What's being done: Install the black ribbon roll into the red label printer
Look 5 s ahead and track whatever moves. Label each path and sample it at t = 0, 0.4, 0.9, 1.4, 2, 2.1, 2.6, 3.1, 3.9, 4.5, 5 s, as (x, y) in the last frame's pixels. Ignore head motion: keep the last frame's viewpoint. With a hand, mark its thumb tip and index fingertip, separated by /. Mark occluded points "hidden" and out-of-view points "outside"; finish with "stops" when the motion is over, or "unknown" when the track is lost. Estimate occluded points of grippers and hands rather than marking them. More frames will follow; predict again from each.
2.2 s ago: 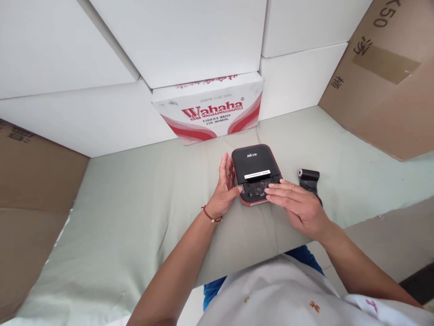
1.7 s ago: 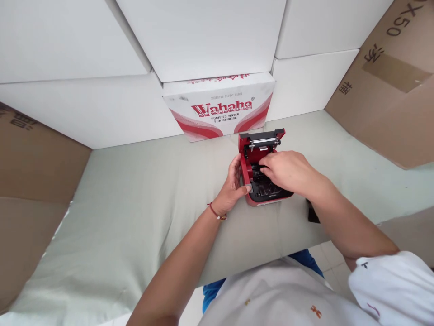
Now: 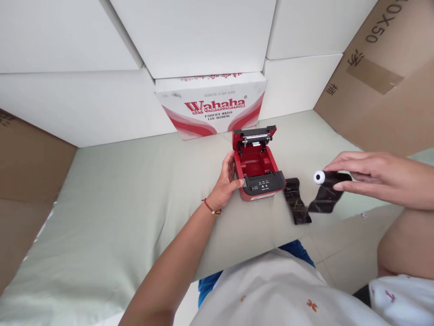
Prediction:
black ribbon roll with white core: (332, 178) (259, 161) (256, 165) stops
left hand: (245, 180)/(235, 150) (245, 181)/(235, 150) (246, 181)/(235, 150) (243, 178)/(233, 152) (254, 186)/(239, 163) (253, 186)/(238, 163) (254, 186)/(237, 162) (251, 188)/(240, 165) (252, 188)/(244, 177) (245, 180)/(229, 153) (246, 182)/(235, 156)
right hand: (330, 181)/(322, 174) (262, 162)/(255, 158) (255, 162)/(247, 157) (269, 200)/(255, 190) (268, 196)/(254, 185) (267, 198)/(255, 187) (263, 135)/(258, 117) (273, 169)/(262, 168) (264, 196)/(254, 187) (263, 200)/(253, 194) (257, 205)/(246, 200)

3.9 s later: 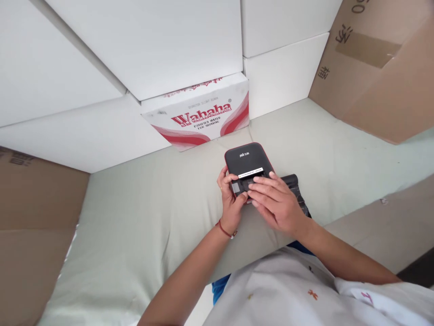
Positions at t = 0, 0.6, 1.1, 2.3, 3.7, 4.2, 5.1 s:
black ribbon roll with white core: (290, 181) (290, 181) (290, 181) (290, 181) (270, 172) (248, 162) (247, 168)
black ribbon roll with white core: (246, 167) (246, 167) (246, 167) (282, 149) hidden hidden (277, 158)
left hand: (246, 192)/(237, 181) (238, 185)/(219, 160) (238, 187)/(226, 162) (238, 186)/(226, 162) (238, 186)/(227, 162) (239, 184)/(227, 161) (233, 193)/(228, 183)
right hand: (256, 199)/(244, 192) (256, 204)/(244, 199) (250, 210)/(238, 207) (277, 147)/(275, 149) (272, 179)/(264, 169) (249, 161)/(242, 157) (272, 200)/(258, 186)

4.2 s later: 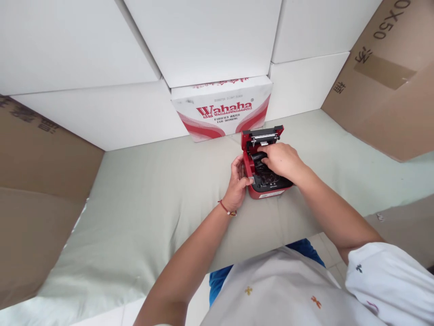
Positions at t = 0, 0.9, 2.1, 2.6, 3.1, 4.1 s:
left hand: (254, 178)/(243, 156) (249, 184)/(247, 174) (281, 202)/(291, 187) (279, 204)/(292, 189) (249, 176)/(237, 160) (252, 177)/(243, 161)
right hand: (263, 159)/(256, 154) (285, 195)/(275, 180) (284, 170)/(282, 174) (282, 170)/(276, 171) (284, 195)/(274, 183) (265, 163)/(261, 164)

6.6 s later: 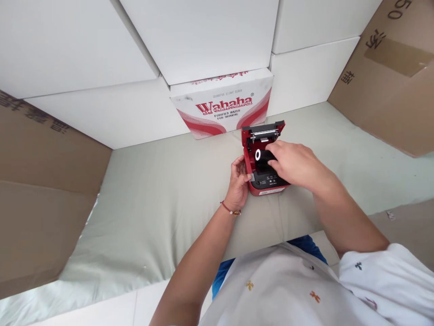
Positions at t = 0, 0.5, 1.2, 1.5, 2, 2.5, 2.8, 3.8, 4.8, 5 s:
black ribbon roll with white core: (267, 155) (354, 156) (313, 161) stops
black ribbon roll with white core: (292, 155) (292, 155) (292, 155) (307, 153) (307, 164) (266, 159) stops
left hand: (252, 173)/(244, 158) (252, 174)/(245, 158) (252, 173)/(245, 158) (252, 173)/(245, 157) (252, 173)/(245, 158) (252, 173)/(245, 158) (253, 173)/(244, 158) (260, 190)/(271, 183) (261, 189)/(267, 184) (262, 190)/(266, 184)
right hand: (273, 159)/(266, 155) (356, 158)/(344, 149) (292, 157)/(287, 151) (306, 158)/(297, 151) (309, 168)/(294, 161) (269, 160)/(260, 156) (261, 152)/(257, 155) (278, 187)/(267, 180) (272, 131)/(265, 120) (281, 155)/(271, 150)

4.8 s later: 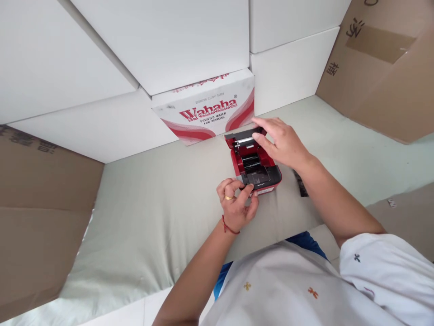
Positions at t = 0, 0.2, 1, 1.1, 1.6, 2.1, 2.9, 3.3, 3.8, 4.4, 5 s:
left hand: (251, 191)/(255, 186) (251, 192)/(254, 186) (255, 191)/(256, 186) (255, 190)/(255, 185) (239, 177)/(229, 160) (239, 174)/(225, 152) (242, 177)/(231, 155) stops
right hand: (253, 133)/(248, 122) (264, 156)/(256, 151) (260, 174)/(254, 167) (260, 173)/(254, 167) (257, 195)/(245, 187) (257, 194)/(244, 189) (258, 155)/(255, 160) (259, 158)/(254, 155) (261, 159)/(255, 157) (258, 159)/(256, 158) (257, 158)/(254, 153)

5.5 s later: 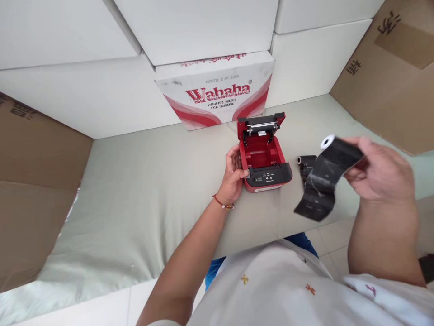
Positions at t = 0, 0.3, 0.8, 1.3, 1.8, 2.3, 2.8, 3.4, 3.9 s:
black ribbon roll with white core: (307, 160) (307, 160) (307, 160) (274, 155) (261, 157) stops
black ribbon roll with white core: (342, 149) (296, 180) stops
left hand: (249, 171)/(239, 147) (249, 170)/(239, 147) (249, 171)/(239, 147) (249, 171)/(239, 147) (249, 171)/(239, 147) (249, 170)/(240, 150) (269, 194)/(281, 180) stops
right hand: (355, 137)/(333, 145) (305, 167)/(298, 171) (309, 163)/(307, 156) (276, 160)/(272, 151) (261, 150)/(257, 138) (284, 185)/(273, 176) (284, 186)/(273, 176) (266, 132)/(258, 114) (282, 167)/(277, 169)

